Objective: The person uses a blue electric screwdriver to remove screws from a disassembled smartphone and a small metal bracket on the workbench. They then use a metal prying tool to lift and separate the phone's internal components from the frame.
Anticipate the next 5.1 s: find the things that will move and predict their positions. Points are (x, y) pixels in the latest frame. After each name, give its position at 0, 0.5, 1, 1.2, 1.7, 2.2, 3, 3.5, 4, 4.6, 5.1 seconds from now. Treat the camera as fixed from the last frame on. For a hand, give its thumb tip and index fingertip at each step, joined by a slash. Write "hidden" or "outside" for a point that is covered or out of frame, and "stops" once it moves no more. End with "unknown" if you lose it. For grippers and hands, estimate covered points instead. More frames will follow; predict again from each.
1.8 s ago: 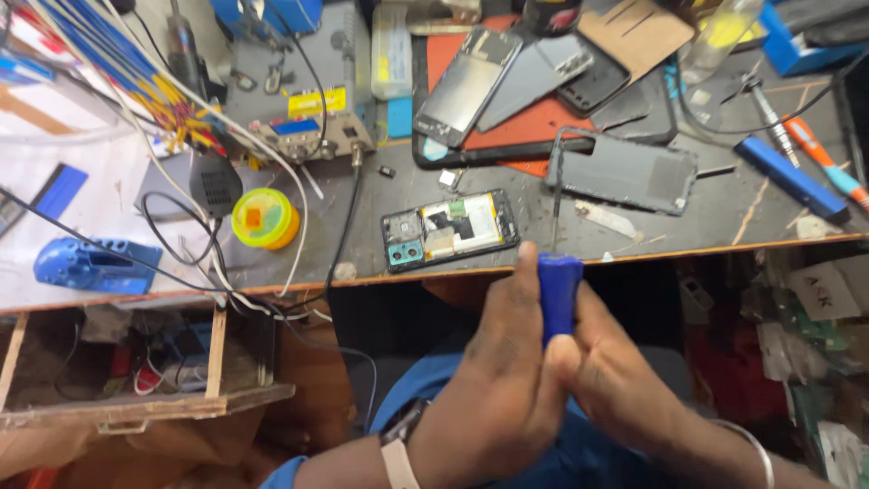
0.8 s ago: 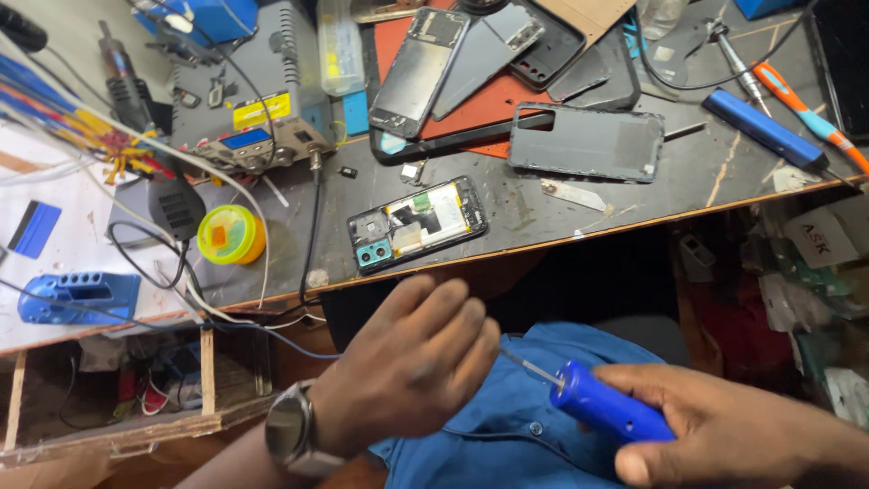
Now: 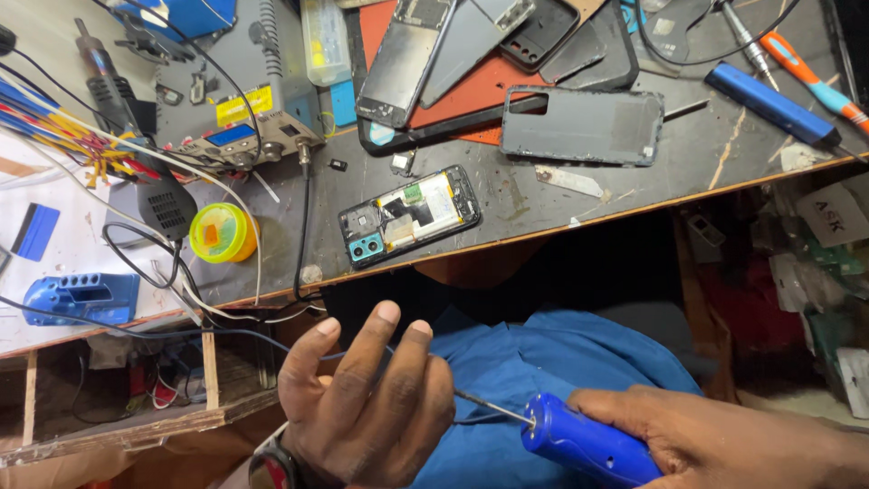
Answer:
blue electric screwdriver: (587, 443) (625, 396) (550, 336) (461, 307) (466, 383) (453, 361) (510, 315) (516, 328) (529, 330) hidden hidden
small flat metal blade: (570, 181) (570, 181) (570, 181) (570, 181) (573, 215) (626, 81) outside (567, 198) (545, 213) hidden hidden
grey phone back cover: (581, 126) (581, 126) (581, 126) (581, 126) (576, 157) (576, 160) (656, 45) stops
left hand: (435, 364)/(426, 365) (488, 312)/(488, 260) (504, 275)/(544, 269) (410, 202)/(443, 216) (506, 356)/(536, 305) (490, 317)/(508, 289) (527, 280)/(537, 247) (539, 287)/(539, 268) (557, 290)/(547, 267) (625, 264)/(600, 244) (630, 252)/(606, 239)
right hand: outside/(564, 410) (642, 398)/(591, 399) (552, 317)/(515, 337) (539, 285)/(546, 265) (603, 227)/(612, 221) (623, 142)/(636, 110) (740, 41)/(745, 19) (590, 212)/(604, 196) (573, 226)/(564, 208) unknown

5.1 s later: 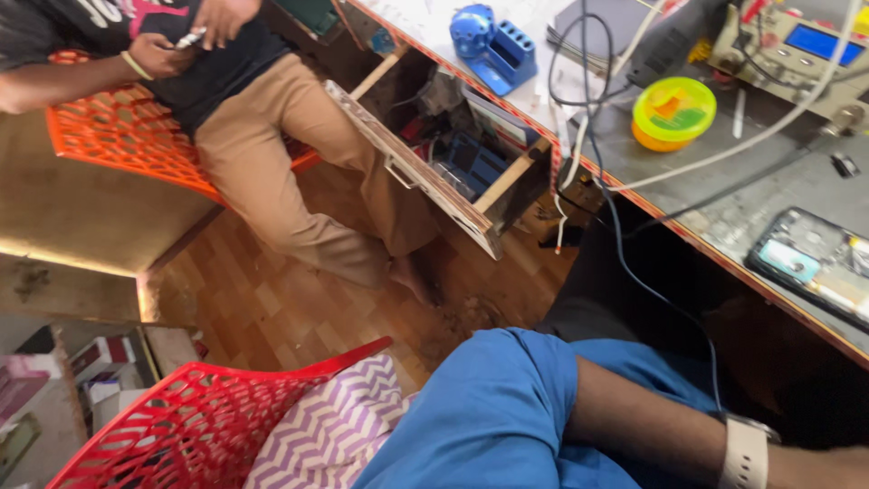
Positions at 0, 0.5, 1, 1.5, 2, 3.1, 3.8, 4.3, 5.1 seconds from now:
blue electric screwdriver: hidden outside outside outside outside (762, 479) (765, 481) (754, 481) (758, 467)
left hand: outside outside outside outside outside/(850, 451) outside/(835, 467) outside/(855, 479) outside/(842, 487) (820, 485)/(857, 470)
right hand: (807, 326)/(809, 302) outside outside outside outside outside outside outside outside

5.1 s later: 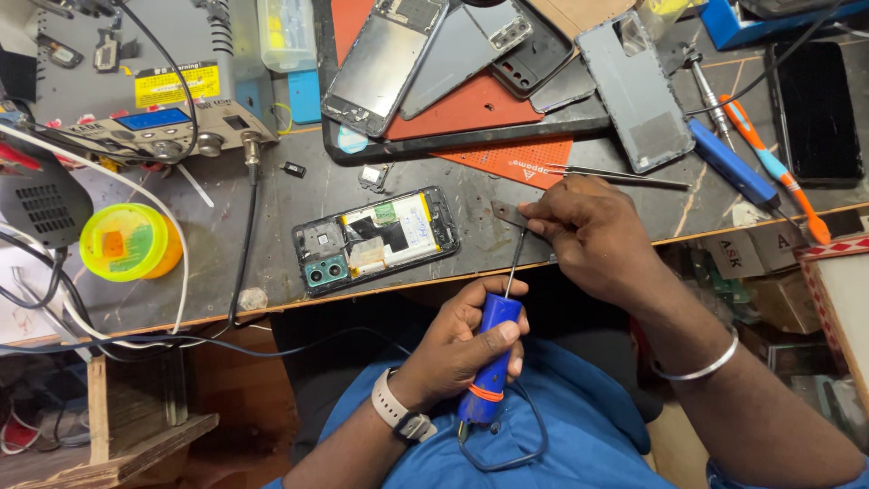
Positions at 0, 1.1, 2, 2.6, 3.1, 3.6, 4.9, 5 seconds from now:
blue electric screwdriver: (492, 353) (490, 355) (500, 350) (504, 350) (517, 348) (506, 346) stops
small flat metal blade: (515, 215) (512, 221) (517, 226) (519, 235) (518, 233) (515, 232) (542, 183) (542, 183)
clear spray bottle: (664, 12) (664, 12) (664, 12) (664, 12) (664, 12) (664, 12) (560, 259) (547, 257)
left hand: (514, 331)/(524, 291) (517, 342)/(509, 339) (529, 336)/(518, 335) (535, 335)/(524, 334) (549, 341)/(526, 336) (535, 333)/(522, 322) stops
right hand: (535, 224)/(530, 215) (527, 234)/(531, 226) (526, 246)/(534, 221) (535, 243)/(536, 235) (535, 233)/(535, 231) (535, 225)/(535, 218) (544, 270)/(547, 222) (538, 267)/(542, 218)

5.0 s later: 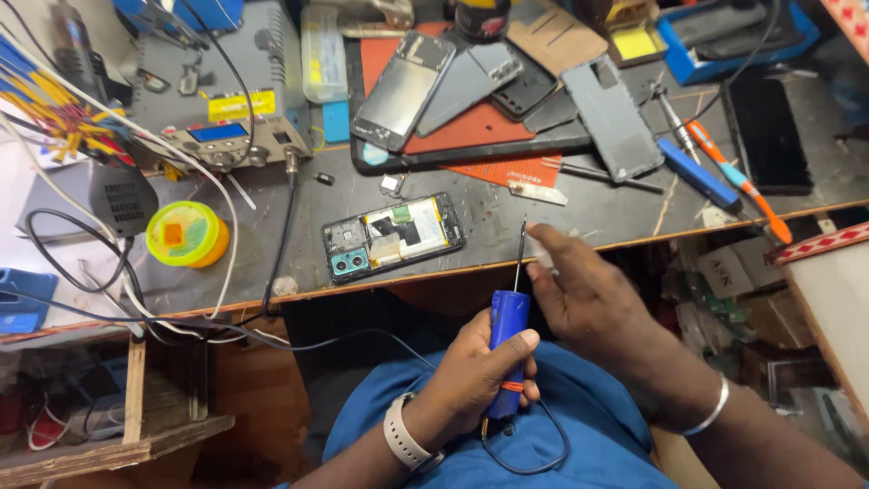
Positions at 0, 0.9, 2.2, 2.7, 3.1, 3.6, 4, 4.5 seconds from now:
small flat metal blade: (538, 192) (538, 192) (503, 250) (510, 241) (511, 241) (518, 242) (509, 244) (503, 245)
clear spray bottle: (543, 254) (632, 177) (635, 159) stops
right hand: (537, 268)/(539, 222) (621, 167)/(651, 119) (527, 265)/(513, 249) (529, 240)/(522, 234) (529, 237)/(520, 231) (536, 247)/(533, 217) (529, 247)/(529, 232) (534, 264)/(511, 234)

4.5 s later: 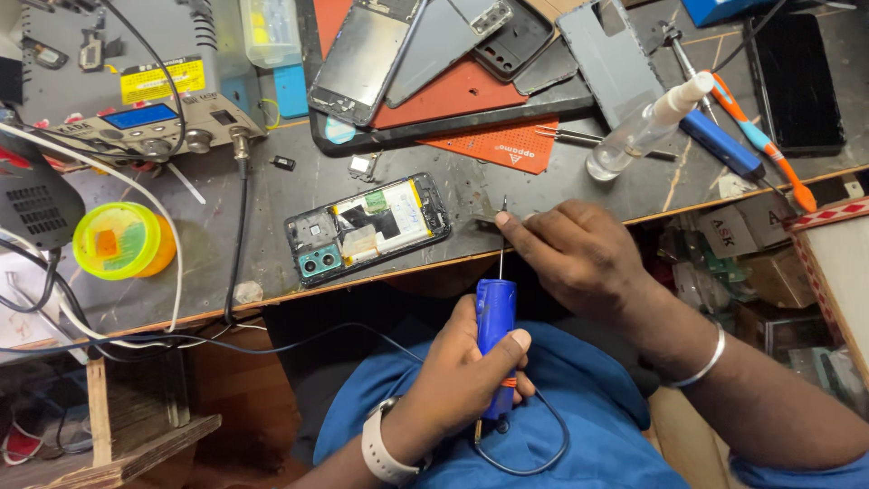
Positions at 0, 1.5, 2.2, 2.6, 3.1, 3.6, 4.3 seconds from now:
left hand: (526, 336)/(511, 312) (530, 339)/(499, 290) (527, 341)/(505, 290) (525, 345)/(504, 294) stops
right hand: (529, 244)/(502, 214) (505, 236)/(513, 234) (505, 235)/(509, 230) (503, 234)/(512, 237) (501, 234)/(509, 235) (504, 238)/(498, 223) (497, 240)/(495, 228)

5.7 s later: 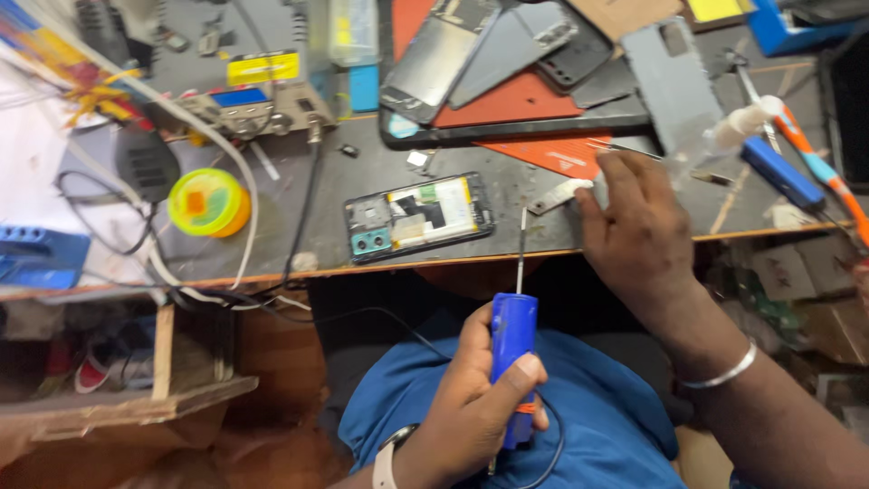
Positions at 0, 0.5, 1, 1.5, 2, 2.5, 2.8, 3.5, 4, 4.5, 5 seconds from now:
blue electric screwdriver: (513, 360) (573, 322) (578, 363) (558, 374) (557, 373) (550, 375) (552, 371) (542, 377) (539, 374) (531, 377) (519, 373)
left hand: (532, 365)/(518, 306) (519, 345)/(497, 291) (444, 247)/(418, 178) (443, 247)/(417, 190) (442, 248)/(417, 193) (439, 248)/(416, 193) (439, 248)/(416, 193) (444, 256)/(411, 197) (441, 256)/(410, 199) (440, 257)/(410, 201) (448, 258)/(411, 202)
right hand: (585, 194)/(599, 169) (570, 279)/(545, 264) (551, 315)/(536, 324) (541, 314)/(522, 327) (540, 315)/(521, 328) (539, 315)/(516, 328) (548, 308)/(522, 320) (532, 316)/(508, 330) (532, 314)/(505, 327) (527, 314)/(501, 327) (520, 308)/(491, 323)

